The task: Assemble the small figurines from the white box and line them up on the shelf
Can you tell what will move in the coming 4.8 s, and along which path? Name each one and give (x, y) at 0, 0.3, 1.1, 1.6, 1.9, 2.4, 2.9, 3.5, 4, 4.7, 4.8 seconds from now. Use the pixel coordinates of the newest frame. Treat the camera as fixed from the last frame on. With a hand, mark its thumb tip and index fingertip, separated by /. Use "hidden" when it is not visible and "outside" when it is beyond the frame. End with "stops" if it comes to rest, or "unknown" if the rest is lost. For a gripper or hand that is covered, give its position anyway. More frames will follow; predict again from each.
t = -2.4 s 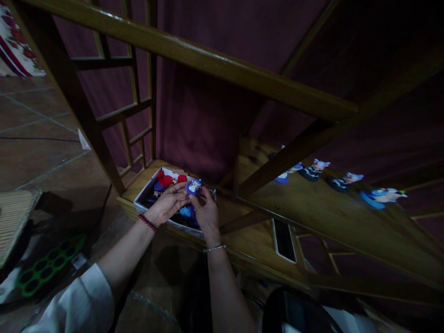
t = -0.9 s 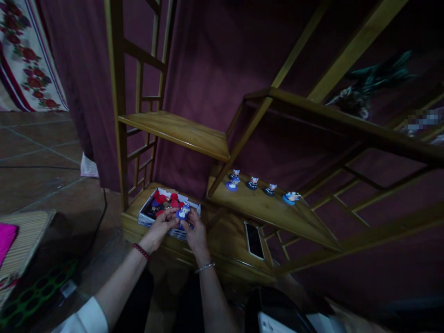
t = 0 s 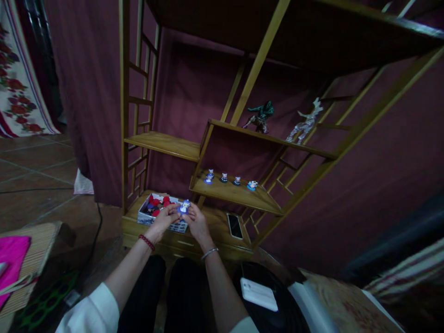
small white and purple figurine with a round purple base: (184, 208) (195, 208) (220, 193) (228, 189) (228, 188) (226, 184) stops
left hand: (183, 214)/(181, 206) (194, 214)/(189, 208) (210, 200)/(215, 194) (220, 198)/(226, 192) (222, 198)/(227, 192) (223, 197)/(227, 191) (225, 196)/(225, 189) stops
right hand: (183, 216)/(186, 203) (194, 216)/(196, 203) (219, 200)/(222, 189) (227, 196)/(230, 184) (227, 194)/(230, 183) (226, 191)/(227, 180) (225, 189)/(228, 178) (224, 187)/(227, 177) (232, 186)/(229, 181) (231, 185)/(226, 182) (230, 185)/(225, 182)

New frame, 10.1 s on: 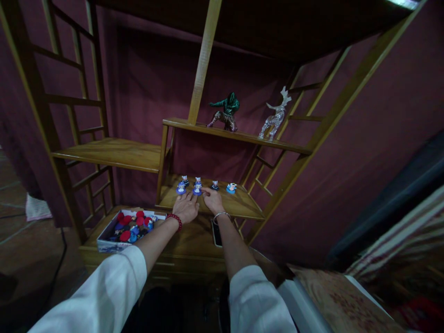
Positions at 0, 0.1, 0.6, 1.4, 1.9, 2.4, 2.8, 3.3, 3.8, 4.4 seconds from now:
right hand: (205, 194)/(200, 189) (205, 194)/(200, 189) (206, 194)/(200, 190) (207, 195)/(200, 193) (209, 195)/(201, 193) (210, 198)/(202, 197) (209, 201)/(202, 200) (200, 178)/(197, 175) (185, 176)/(183, 170) (184, 180)/(181, 177)

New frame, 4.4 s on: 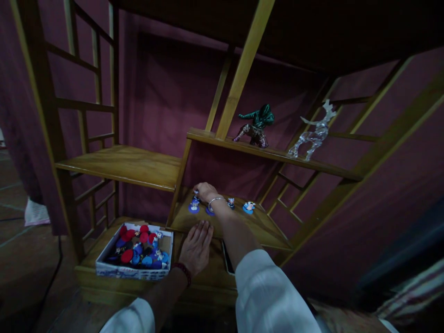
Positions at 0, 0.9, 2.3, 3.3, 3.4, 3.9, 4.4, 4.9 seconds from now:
left hand: (206, 245)/(213, 228) (207, 245)/(212, 228) (201, 268)/(210, 238) unknown
right hand: (197, 196)/(193, 192) (194, 194)/(191, 192) (199, 221)/(193, 219) (152, 267)/(144, 268) (149, 267)/(142, 267) (146, 259)/(143, 260) unknown

